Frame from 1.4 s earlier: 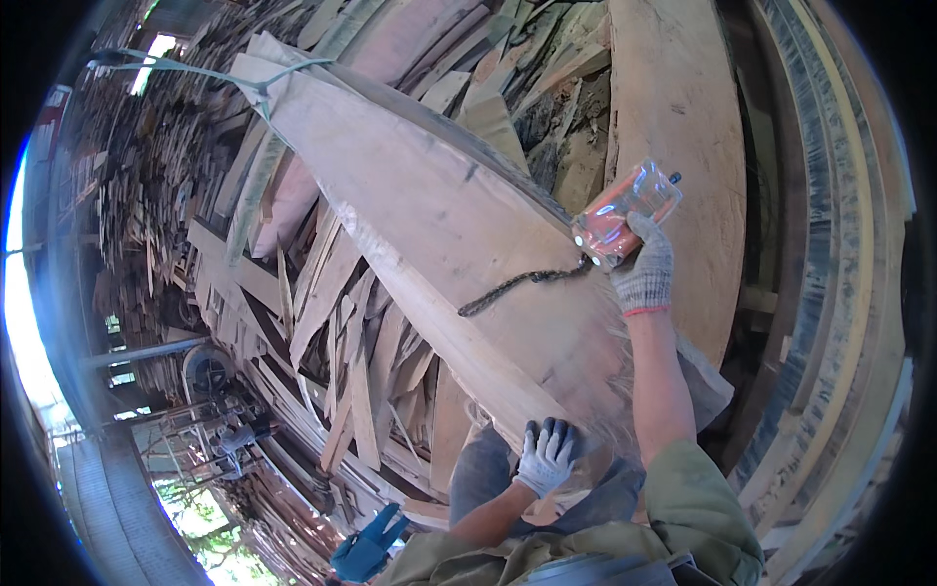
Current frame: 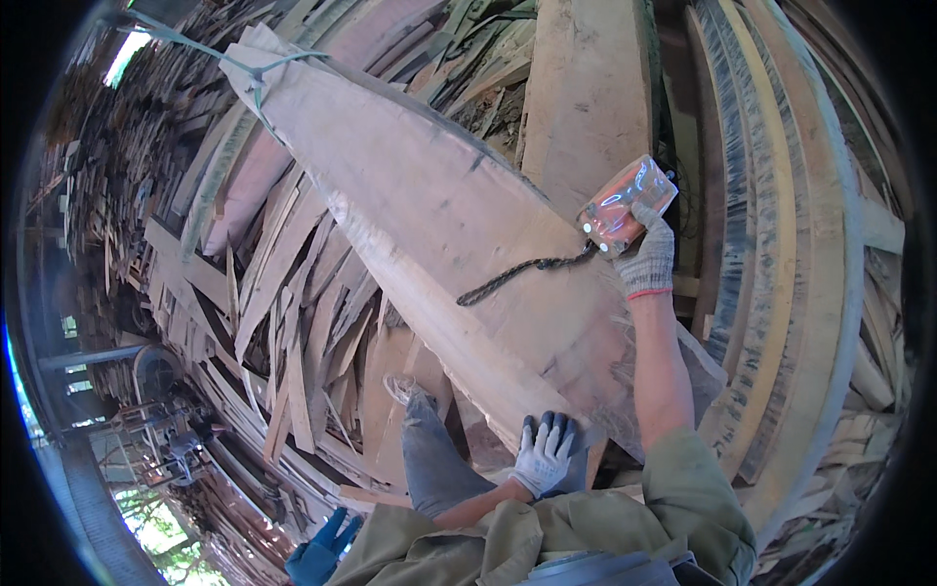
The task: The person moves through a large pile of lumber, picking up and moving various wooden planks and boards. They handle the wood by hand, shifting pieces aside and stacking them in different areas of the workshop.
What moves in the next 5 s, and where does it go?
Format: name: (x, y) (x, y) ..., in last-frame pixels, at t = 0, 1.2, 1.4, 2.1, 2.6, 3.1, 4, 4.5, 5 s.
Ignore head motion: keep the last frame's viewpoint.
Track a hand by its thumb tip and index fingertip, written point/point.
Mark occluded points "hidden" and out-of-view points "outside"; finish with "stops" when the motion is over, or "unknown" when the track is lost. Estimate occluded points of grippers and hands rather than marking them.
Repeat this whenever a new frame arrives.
orange crane remote in clear plastic: (627, 207) (868, 294) (863, 326) (832, 380) (791, 321) (763, 298) (750, 291) stops
bundle of long wooden planks: (447, 234) (495, 190) (487, 175) (485, 201) (499, 187) (484, 177) (459, 180) stops
left hand: (571, 452)/(571, 423) (715, 388)/(712, 345) (713, 376)/(707, 338) (711, 384)/(713, 353) (684, 381)/(676, 329) (659, 377)/(661, 336) (659, 386)/(665, 345) stops
right hand: (637, 206)/(635, 192) (895, 298)/(871, 270) (887, 321)/(869, 295) (860, 368)/(845, 348) (813, 324)/(810, 288) (786, 289)/(780, 260) (769, 279)/(772, 257) (765, 283)/(769, 264) (767, 286)/(765, 268)

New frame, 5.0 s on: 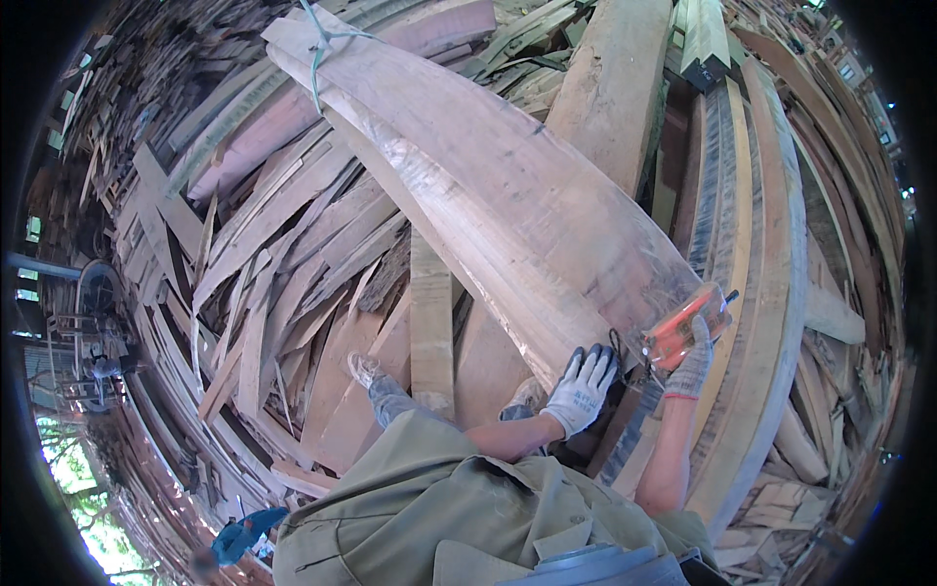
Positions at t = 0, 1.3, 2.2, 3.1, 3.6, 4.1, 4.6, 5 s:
orange crane remote in clear plastic: (684, 327) (678, 332) (702, 304) (789, 170) (798, 233) (786, 281) (785, 307) (780, 327)
bundle of long wooden planks: (471, 190) (478, 193) (519, 171) (553, 65) (556, 85) (544, 101) (549, 116) (504, 61)
left hand: (603, 392)/(611, 359) (603, 386)/(610, 358) (639, 354)/(643, 325) (747, 224)/(745, 200) (724, 231)/(722, 204) (648, 181)/(640, 191) (643, 204)/(631, 213) (652, 227)/(642, 235)
right hand: (698, 321)/(700, 311) (689, 326)/(692, 318) (715, 297)/(715, 292) (803, 162)/(792, 156) (815, 224)/(806, 217) (805, 270)/(799, 261) (804, 296)/(803, 286) (797, 314)/(792, 309)

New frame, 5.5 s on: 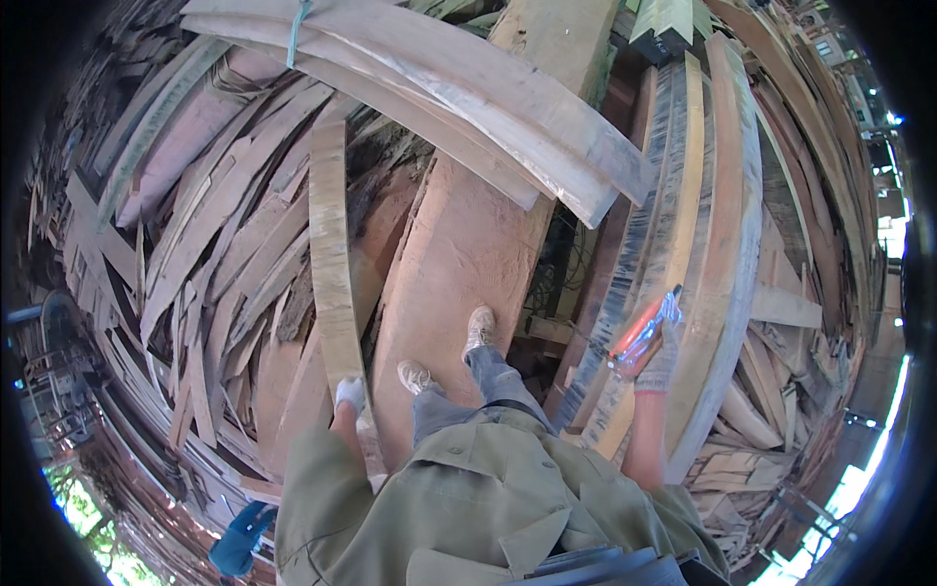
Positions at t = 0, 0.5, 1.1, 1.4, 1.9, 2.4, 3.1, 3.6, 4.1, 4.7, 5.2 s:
orange crane remote in clear plastic: (644, 333) (607, 323) (583, 317) (571, 299) (573, 270) (558, 214) (535, 128) (549, 122) (528, 147) (463, 81) (460, 74)
light blue-green lifting sling: (299, 22) (299, 22) (299, 22) (299, 22) (299, 22) (299, 22) (299, 22) (299, 22) (299, 22) outside outside
left hand: (360, 379)/(365, 385) (392, 375)/(395, 375) (369, 392)/(372, 394) (374, 377)/(378, 380) (387, 387)/(392, 390) (366, 327)/(374, 331) (362, 302)/(368, 309) (334, 135)/(339, 139) (323, 136)/(329, 141) outside outside
right hand: (666, 322)/(661, 309) (634, 314)/(632, 293) (609, 303)/(600, 289) (590, 282)/(579, 270) (589, 248)/(579, 240) (570, 186)/(557, 187) (542, 111)/(533, 110) (566, 106)/(559, 106) (542, 127)/(537, 127) (472, 62)/(472, 66) (473, 57)/(473, 64)

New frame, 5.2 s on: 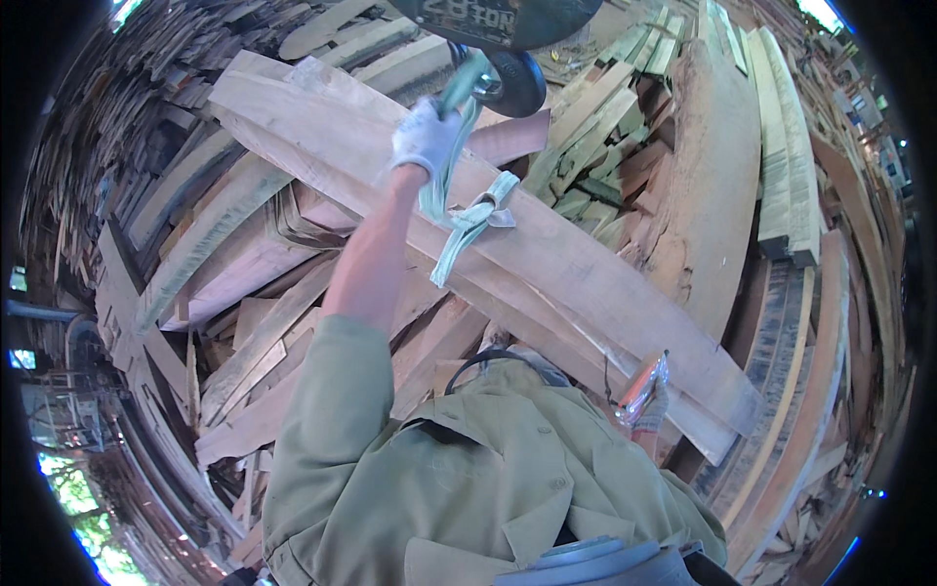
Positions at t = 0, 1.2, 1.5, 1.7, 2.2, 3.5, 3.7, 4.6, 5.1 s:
orange crane remote in clear plastic: (641, 390) (562, 472) (537, 422) (550, 413) (612, 440) (526, 383) (523, 379) (520, 343) (496, 295)
bundle of long wooden planks: (490, 246) (490, 246) (490, 246) (490, 246) (490, 246) (490, 246) (490, 246) (423, 220) (422, 214)
light blue-green lifting sling: (457, 183) (453, 241) (425, 263) (455, 248) (482, 248) (455, 85) (446, 77) stops
left hand: (454, 114)/(437, 112) (452, 228)/(452, 220) (342, 299)/(344, 286) (429, 259)/(417, 240) (475, 249)/(466, 249) (450, 52)/(449, 45) (437, 110)/(440, 109) (414, 116)/(399, 122) (392, 107)/(389, 99)
right hand: (662, 378)/(655, 371) (582, 477)/(585, 465) (562, 426)/(564, 416) (572, 417)/(577, 405) (620, 417)/(620, 405) (553, 381)/(550, 375) (555, 377)/(541, 371) (549, 336)/(535, 336) (530, 286)/(526, 281)

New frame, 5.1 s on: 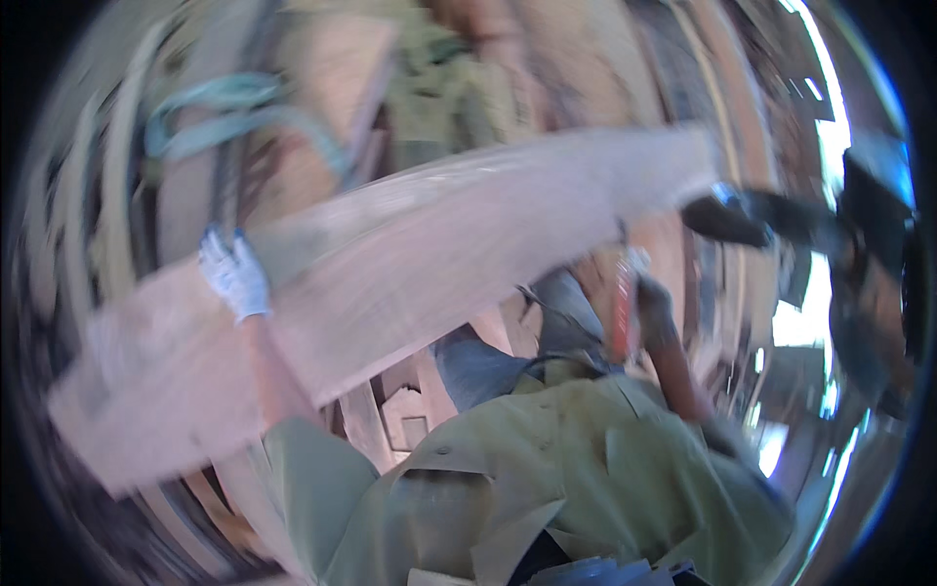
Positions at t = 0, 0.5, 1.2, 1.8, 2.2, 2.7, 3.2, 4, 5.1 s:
orange crane remote in clear plastic: (625, 308) (611, 255) (605, 244) (629, 304) (660, 353) (628, 379) (655, 305) (643, 271) (654, 259)
bundle of long wooden planks: (403, 278) (324, 314) (315, 303) (400, 247) (486, 221) (568, 195) (602, 180) (606, 194) (492, 229)
left hand: (235, 241)/(213, 234) (269, 448)/(271, 423) (234, 406)/(238, 394) (184, 346)/(184, 365) (299, 238)/(260, 251) (455, 214)/(431, 184) (439, 209)/(406, 191) (522, 136)/(502, 121) (330, 180)/(333, 157)
right hand: (643, 279)/(631, 274) (624, 225)/(599, 231) (619, 214)/(596, 225) (650, 279)/(626, 273) (678, 343)/(669, 333) (636, 380)/(628, 368) (661, 305)/(656, 300) (649, 273)/(648, 280) (574, 127)/(578, 140)

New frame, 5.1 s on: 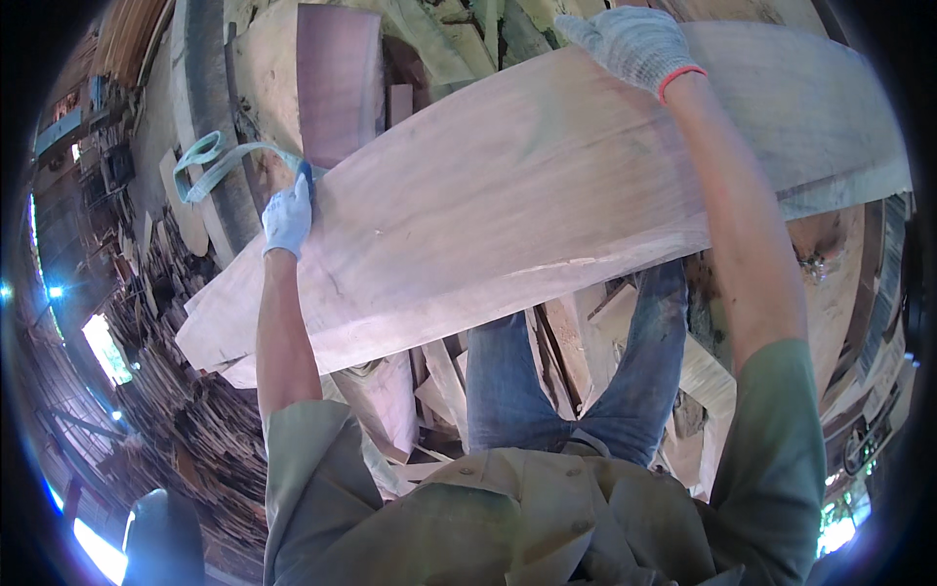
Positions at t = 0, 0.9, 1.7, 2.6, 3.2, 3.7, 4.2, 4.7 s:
bundle of long wooden planks: (490, 212) (588, 188) (438, 236) (487, 199) (575, 176) (683, 107) (673, 69) (665, 101)
left hand: (297, 192)/(298, 166) (268, 230)/(273, 226) (272, 223)/(276, 218) (265, 235)/(273, 236) (300, 249)/(276, 244) (468, 234)/(433, 195) (500, 129)/(475, 97) (528, 166)/(514, 126)
right hand: (571, 22)/(613, 43) (469, 143)/(492, 123) (369, 171)/(414, 158) (357, 203)/(391, 186) (365, 233)/(372, 201) (770, 390)/(768, 393) (577, 420)/(573, 410) (479, 465)/(472, 457)

